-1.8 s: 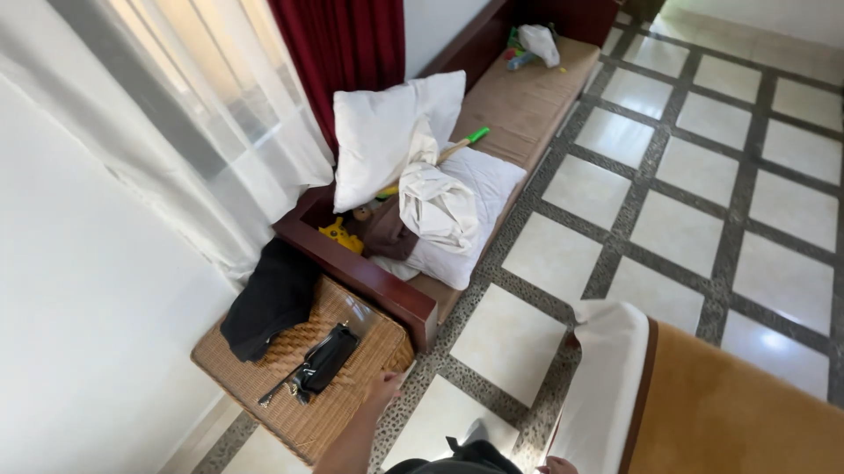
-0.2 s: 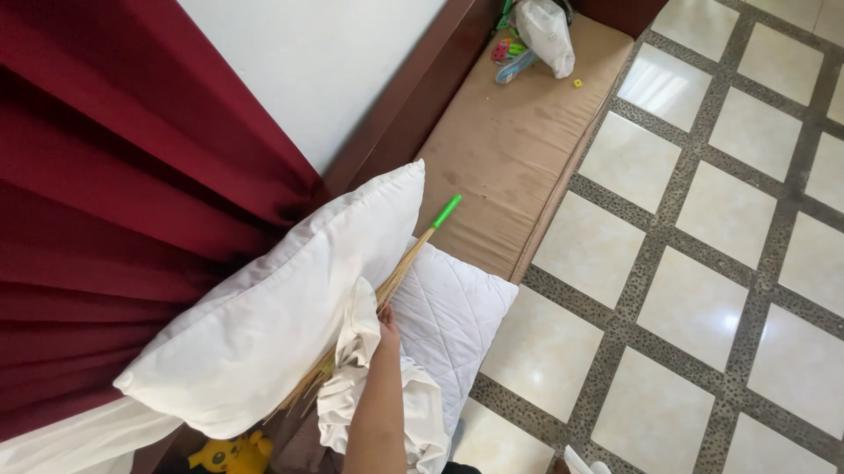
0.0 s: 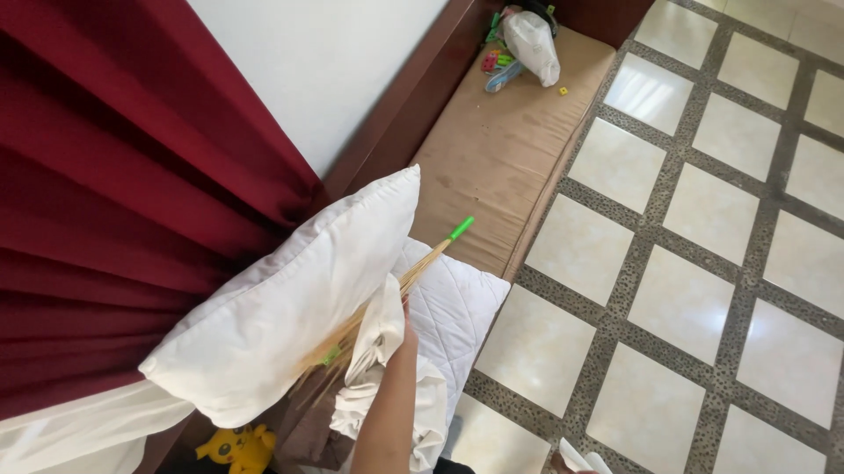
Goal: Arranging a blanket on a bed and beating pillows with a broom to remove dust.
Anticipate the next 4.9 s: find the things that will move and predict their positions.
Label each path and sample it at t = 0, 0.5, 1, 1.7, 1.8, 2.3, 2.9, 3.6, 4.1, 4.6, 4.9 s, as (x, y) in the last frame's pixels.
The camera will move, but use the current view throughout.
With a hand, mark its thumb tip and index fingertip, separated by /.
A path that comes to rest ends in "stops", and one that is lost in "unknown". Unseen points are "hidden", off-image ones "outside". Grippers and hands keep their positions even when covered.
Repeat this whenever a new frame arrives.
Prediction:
stick broom with green handle: (389, 295) (388, 289) outside outside outside outside outside outside outside outside outside
left hand: (376, 291)/(384, 285) (397, 255)/(418, 269) outside outside outside outside outside unknown

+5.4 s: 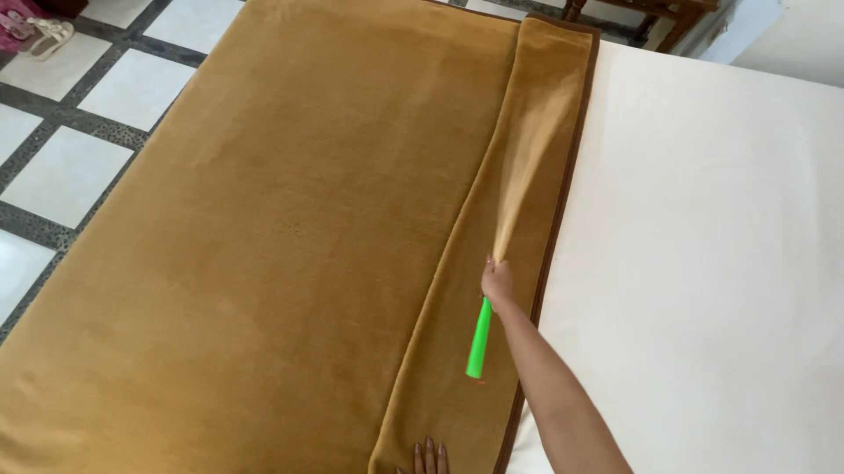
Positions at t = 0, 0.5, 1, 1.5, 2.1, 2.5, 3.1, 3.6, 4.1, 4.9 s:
stick broom with green handle: (508, 224) (481, 281) (562, 454) outside outside outside outside hidden hidden hidden
left hand: (444, 441)/(434, 422) outside/(433, 435) (402, 459)/(381, 443) outside outside outside outside outside outside outside
right hand: (496, 261)/(497, 269) (485, 325)/(491, 340) outside outside outside outside outside outside outside outside

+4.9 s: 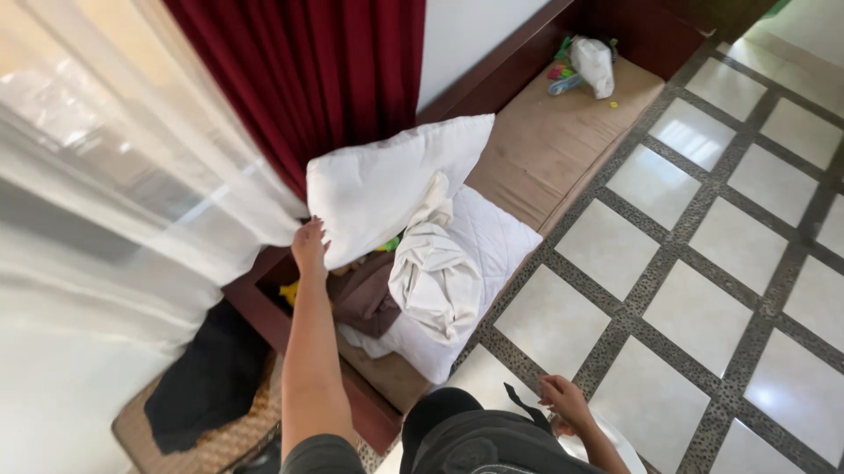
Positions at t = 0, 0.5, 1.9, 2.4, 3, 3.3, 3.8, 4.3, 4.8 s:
white pillow with embroidered logo: (385, 182) (399, 179) outside outside stops
white quilted pillow: (481, 263) (481, 263) (481, 263) (481, 263) (481, 263) (481, 263) (481, 263) (485, 232) (576, 251)
large crumpled off-white cloth: (435, 274) (435, 274) (435, 274) (435, 274) (435, 274) (435, 274) (435, 274) (431, 249) (540, 324)
left hand: (319, 218)/(318, 222) (367, 161)/(354, 182) outside outside (455, 364)/(455, 358) (415, 322)/(415, 318) (399, 292)/(399, 291) (416, 263)/(404, 256) (509, 287)/(491, 276)
right hand: (546, 378)/(543, 375) (541, 374)/(538, 375) outside outside (546, 389)/(534, 388) (478, 338)/(478, 348) (471, 295)/(476, 319) (465, 248)/(470, 255) (603, 328)/(599, 313)

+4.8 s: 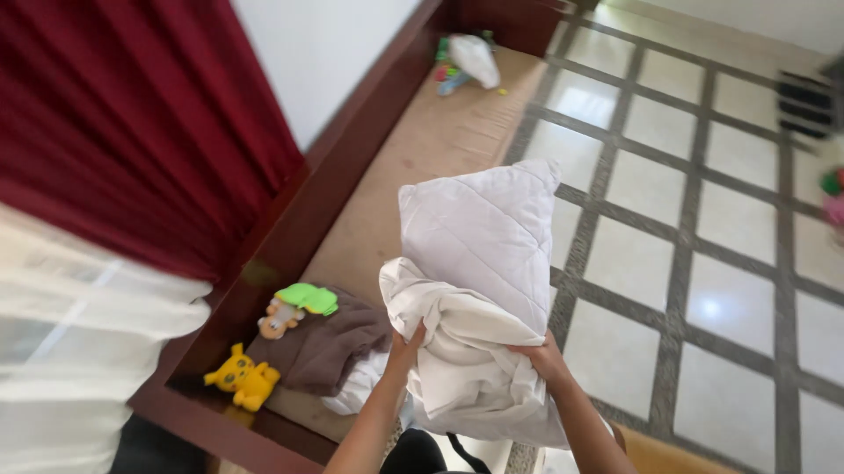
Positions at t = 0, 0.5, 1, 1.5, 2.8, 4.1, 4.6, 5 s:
white quilted pillow: (481, 263) outside outside outside stops
large crumpled off-white cloth: (462, 349) outside outside outside hidden hidden outside outside
brown towel: (323, 345) (323, 345) (323, 345) (323, 345) (323, 345) (315, 333) (444, 403) outside
left hand: (422, 324)/(407, 314) outside outside outside (370, 418)/(377, 417) (307, 345)/(309, 342) (501, 457)/(506, 451) outside
right hand: (508, 346)/(503, 330) outside outside outside outside/(471, 462) (435, 417)/(439, 405) outside/(523, 421) outside

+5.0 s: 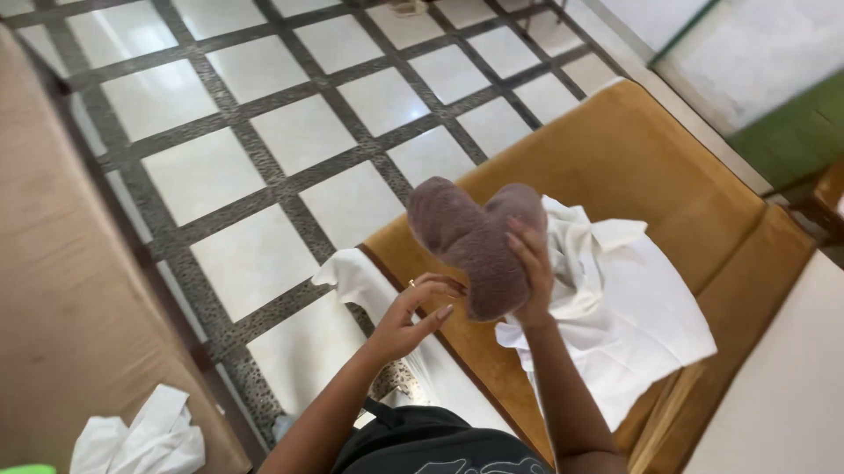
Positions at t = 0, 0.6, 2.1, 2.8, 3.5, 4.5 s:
brown towel: (477, 240) (599, 307) hidden hidden hidden hidden
small white cloth: (139, 437) (139, 437) (139, 437) (164, 414) (120, 447) (146, 409)
yellow Pikachu plush: outside outside outside outside outside (45, 433)
small tan plush animal: outside outside outside outside outside (48, 378)
green and yellow plush: outside outside outside outside outside (119, 367)
left hand: (447, 312)/(454, 297) (404, 312)/(414, 313) outside (158, 440)/outside outside (35, 446)/(53, 431)
right hand: (487, 265)/(503, 239) (516, 314)/(547, 278) (179, 416)/(185, 403) outside outside/(23, 457) (73, 387)/(80, 382)

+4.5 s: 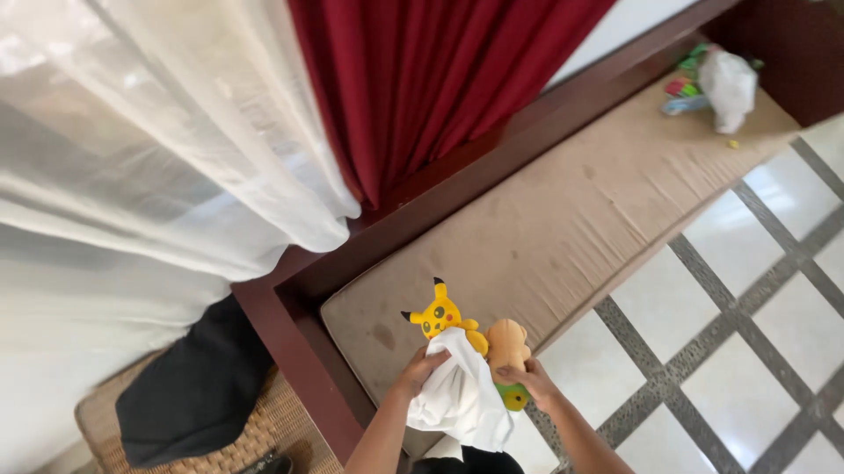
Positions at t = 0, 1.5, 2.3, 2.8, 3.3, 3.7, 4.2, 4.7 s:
small white cloth: (459, 392) outside outside stops
yellow Pikachu plush: (446, 320) outside outside stops
small tan plush animal: (508, 346) outside outside stops
green and yellow plush: (513, 394) outside hidden hidden hidden hidden hidden hidden
left hand: (450, 353)/(455, 348) outside outside outside outside outside outside outside
right hand: (500, 373)/(497, 360) outside unknown

